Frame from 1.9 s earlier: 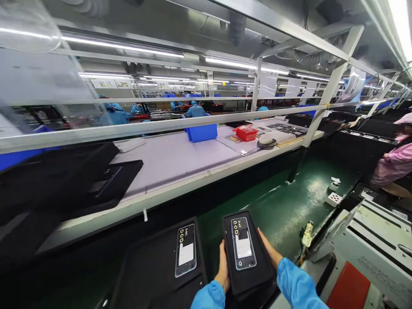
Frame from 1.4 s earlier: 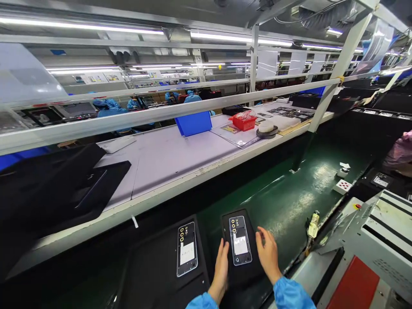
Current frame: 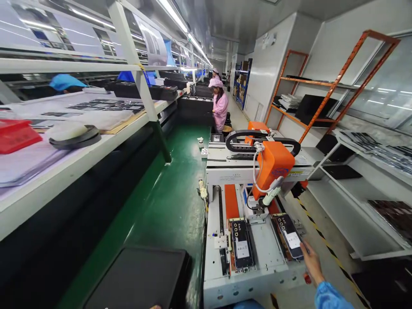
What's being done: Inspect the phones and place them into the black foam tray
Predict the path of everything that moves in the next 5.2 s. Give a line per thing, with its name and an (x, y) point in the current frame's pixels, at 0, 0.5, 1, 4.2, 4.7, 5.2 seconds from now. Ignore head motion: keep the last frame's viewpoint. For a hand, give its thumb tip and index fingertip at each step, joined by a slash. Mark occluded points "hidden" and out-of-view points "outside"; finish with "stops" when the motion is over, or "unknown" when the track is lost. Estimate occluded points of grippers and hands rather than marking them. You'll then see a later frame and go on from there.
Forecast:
phone with gold camera rings and white label: (241, 243) (241, 243) (241, 243) outside hidden outside
small black foam tray: hidden hidden outside hidden (153, 282) (148, 288)
right hand: (301, 241)/(299, 238) (289, 245)/(290, 240) (217, 273)/(211, 275) outside unknown

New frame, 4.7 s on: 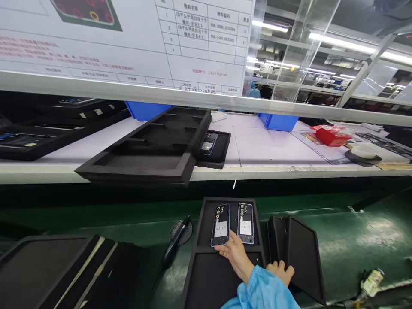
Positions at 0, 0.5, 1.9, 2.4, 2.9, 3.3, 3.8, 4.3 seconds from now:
phone with gold camera rings and white label: (286, 238) (286, 238) (286, 238) (289, 235) (297, 228) (282, 230) outside outside
small black foam tray: (304, 257) (308, 258) (331, 284) (349, 292) stops
left hand: (290, 276)/(291, 272) (291, 286)/(291, 273) (282, 275)/(291, 277) (287, 280)/(290, 284) (286, 282)/(293, 285) (287, 278)/(292, 282) (290, 273)/(290, 267) (287, 273)/(290, 266)
right hand: (223, 241)/(223, 229) (284, 283)/(276, 270) outside/(323, 307) (292, 258)/(299, 240) (304, 242)/(301, 240) (293, 253)/(290, 248) outside outside

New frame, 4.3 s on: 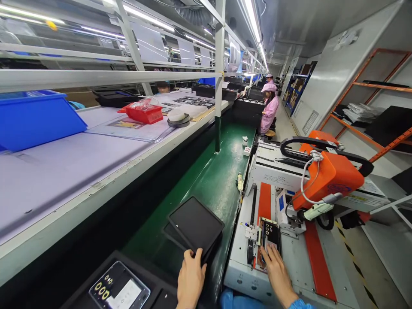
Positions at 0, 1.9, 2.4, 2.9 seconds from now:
phone with gold camera rings and white label: (270, 242) (270, 227) stops
small black foam tray: (196, 226) (196, 230) (197, 232) (219, 200)
right hand: (272, 265)/(260, 249) (206, 248)/(209, 248) (210, 242)/(209, 241) (224, 203)/(232, 203)

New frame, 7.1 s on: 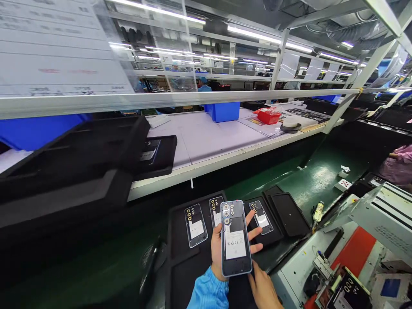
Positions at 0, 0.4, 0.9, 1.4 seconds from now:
phone with gold camera rings and white label: (235, 238) (218, 263) (199, 279) (199, 283)
left hand: (224, 222)/(245, 209) (207, 245)/(236, 230) (174, 260)/(223, 239) (181, 257)/(229, 244)
right hand: (248, 272)/(246, 259) (252, 270)/(250, 264) (245, 259)/(246, 245) (246, 258)/(244, 249)

